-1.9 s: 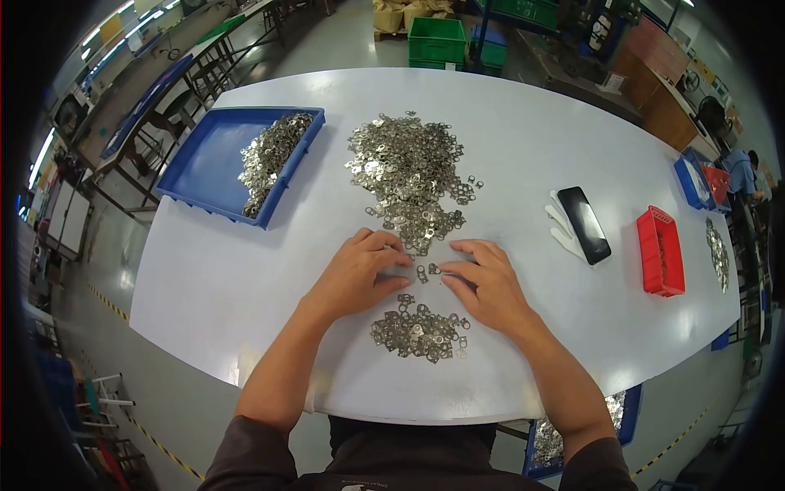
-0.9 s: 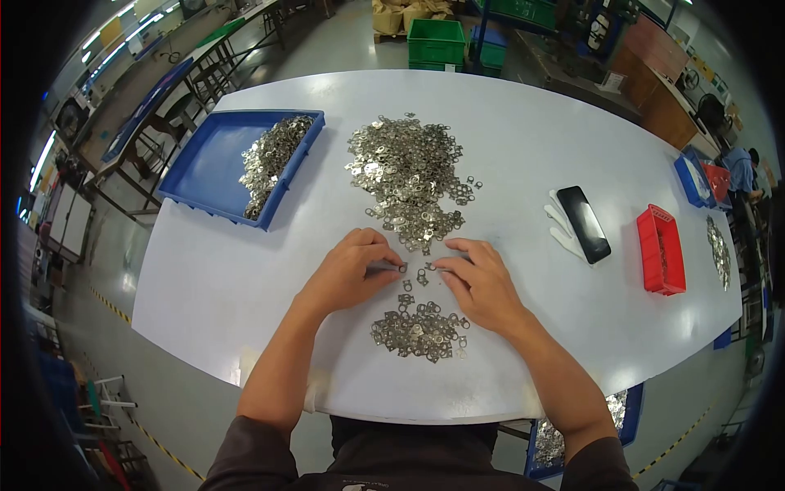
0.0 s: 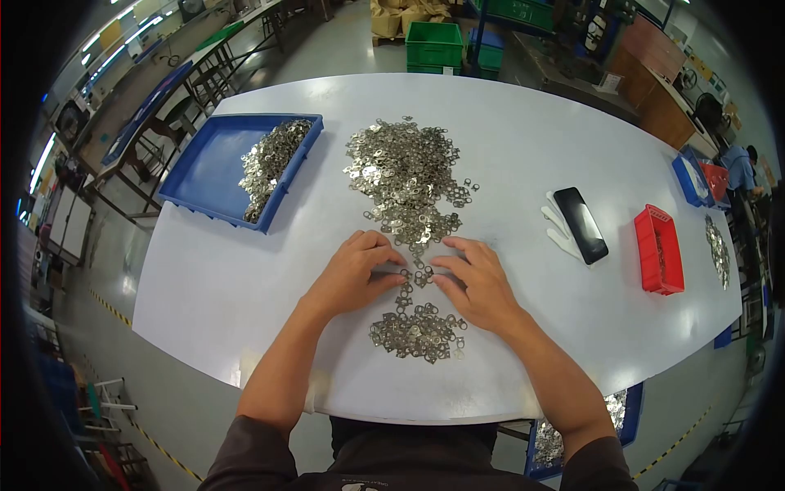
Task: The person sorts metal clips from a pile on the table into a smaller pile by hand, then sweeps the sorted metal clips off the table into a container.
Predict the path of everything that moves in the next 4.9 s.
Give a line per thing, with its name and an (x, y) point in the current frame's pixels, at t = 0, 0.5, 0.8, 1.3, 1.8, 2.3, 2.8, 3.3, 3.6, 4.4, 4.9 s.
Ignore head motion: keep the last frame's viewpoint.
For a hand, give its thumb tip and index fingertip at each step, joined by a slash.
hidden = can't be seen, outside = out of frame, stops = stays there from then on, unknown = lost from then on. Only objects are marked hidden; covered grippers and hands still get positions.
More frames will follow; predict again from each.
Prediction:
left hand: (401, 282)/(406, 262) (398, 269)/(397, 252) (394, 273)/(397, 256) (392, 276)/(394, 264) (396, 275)/(397, 264) (400, 309)/(406, 301) (393, 283)/(401, 267) (389, 275)/(390, 265) (404, 279)/(407, 266) (381, 271)/(384, 258) (378, 277)/(383, 271)
right hand: (437, 281)/(434, 258) (433, 272)/(429, 258) (433, 268)/(428, 253) (444, 272)/(440, 262) (439, 280)/(434, 272) (429, 307)/(425, 301) (438, 275)/(431, 258) (438, 276)/(434, 263) (434, 279)/(437, 268) (447, 281)/(442, 270) (433, 289)/(429, 280)

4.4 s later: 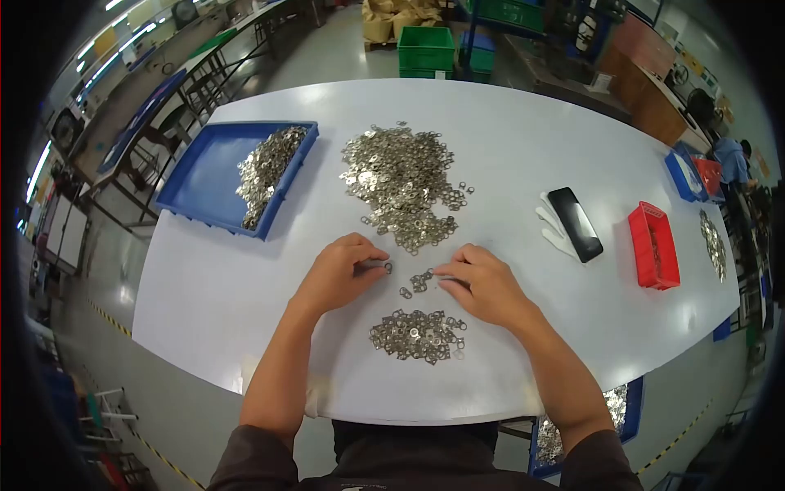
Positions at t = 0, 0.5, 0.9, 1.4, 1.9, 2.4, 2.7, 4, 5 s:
left hand: (379, 275)/(383, 262) (377, 281)/(382, 275) (399, 299)/(397, 287) (377, 308)/(381, 300) (387, 315)/(393, 304) (394, 316)/(400, 307) (398, 298)/(406, 281) (375, 266)/(381, 254) (400, 287)/(405, 275)
right hand: (445, 283)/(440, 273) (432, 291)/(428, 283) (442, 290)/(438, 283) (452, 296)/(448, 290) (445, 300)/(439, 295) (445, 299)/(437, 296) (438, 318)/(426, 315) (437, 287)/(433, 279) (440, 305)/(433, 297)

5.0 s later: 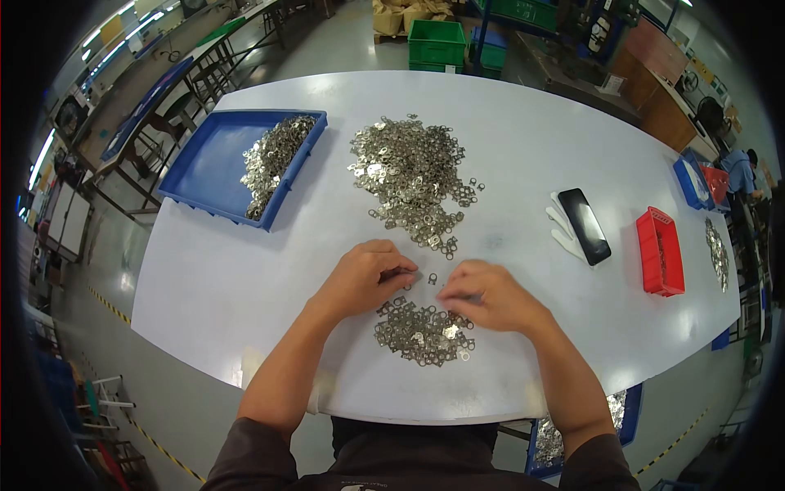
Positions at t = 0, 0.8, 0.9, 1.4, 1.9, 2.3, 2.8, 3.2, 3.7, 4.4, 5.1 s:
left hand: (408, 283)/(413, 271) (415, 281)/(419, 260) (408, 283)/(412, 265) (404, 288)/(410, 272) (408, 306)/(413, 290) (406, 293)/(414, 275) (408, 298)/(415, 285) (403, 262)/(399, 227) (382, 263)/(386, 252) (384, 259)/(388, 247) (396, 270)/(396, 262)
right hand: (448, 304)/(441, 295) (457, 266)/(450, 249) (462, 274)/(458, 264) (450, 283)/(446, 271) (437, 303)/(430, 288) (444, 286)/(438, 271) (444, 278)/(433, 268) (445, 267)/(439, 240) (456, 290)/(453, 281) (436, 284)/(428, 267) (435, 280)/(427, 262)

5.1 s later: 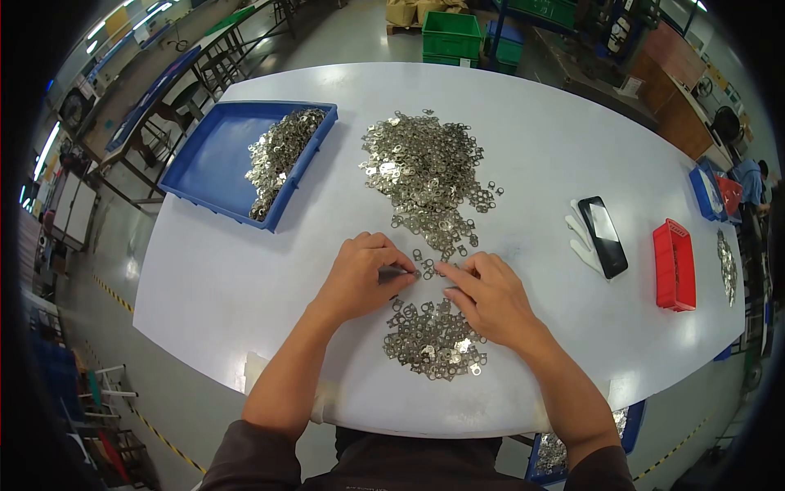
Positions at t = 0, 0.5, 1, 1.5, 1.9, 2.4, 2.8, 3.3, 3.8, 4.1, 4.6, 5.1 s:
small silver metal clip: hidden hidden (391, 245) (443, 274) (457, 282) (459, 282) (459, 284) (458, 287) (462, 283) (456, 280) (456, 281) hidden
left hand: (408, 280)/(408, 271) (407, 302)/(411, 295) (390, 253)/(390, 247) (436, 284)/(436, 275) (450, 290)/(455, 284) (452, 293)/(456, 282) (452, 295)/(451, 287) (452, 300)/(454, 290) (454, 296)/(455, 285) (446, 285)/(452, 286) (446, 285)/(452, 288) (401, 243)/(401, 238)
right hand: (450, 292)/(442, 273) (457, 290)/(449, 281) (453, 297)/(453, 290) (459, 297)/(462, 287) (463, 286)/(461, 274) (465, 285)/(458, 276) (465, 287)/(453, 275) (465, 289)/(458, 274) (466, 287)/(458, 273) (461, 291)/(454, 275) (461, 290)/(454, 276) (677, 249)/(679, 245)

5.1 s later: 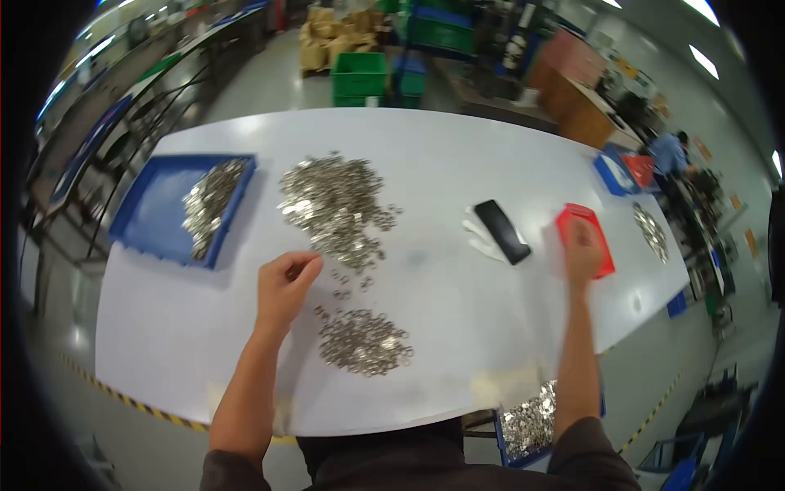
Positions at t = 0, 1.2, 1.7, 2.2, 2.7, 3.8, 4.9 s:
left hand: (318, 262)/(318, 259) (328, 278)/(327, 264) (350, 303)/(352, 289) (352, 302)/(351, 292) (351, 297)/(350, 288) (353, 295)/(349, 285) (349, 314)/(349, 305)
right hand: (573, 223)/(574, 220) (363, 432)/(355, 431) (386, 265)/(382, 259) (384, 283)/(382, 276) (377, 280)/(371, 270) (387, 266)/(382, 247) (399, 295)/(395, 290)

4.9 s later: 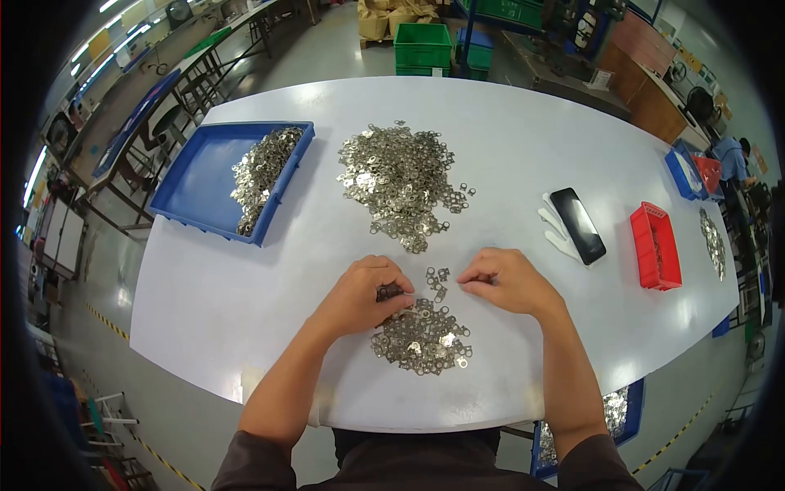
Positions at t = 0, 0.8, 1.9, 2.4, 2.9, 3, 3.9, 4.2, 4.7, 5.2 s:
left hand: (408, 305)/(409, 295) (416, 308)/(420, 298) (390, 273)/(389, 266) (398, 284)/(400, 276) (400, 293)/(399, 282) (403, 290)/(402, 281) (406, 292)/(408, 277) (410, 288)/(411, 268) (400, 280)/(404, 269) (399, 282)/(399, 275)
right hand: (466, 288)/(462, 282) (456, 278)/(450, 269) (454, 266)/(450, 258) (439, 288)/(433, 280) (434, 300)/(425, 292) (432, 292)/(427, 283) (441, 281)/(432, 267) (437, 277)/(431, 264) (450, 268)/(445, 260) (404, 352)/(384, 339)

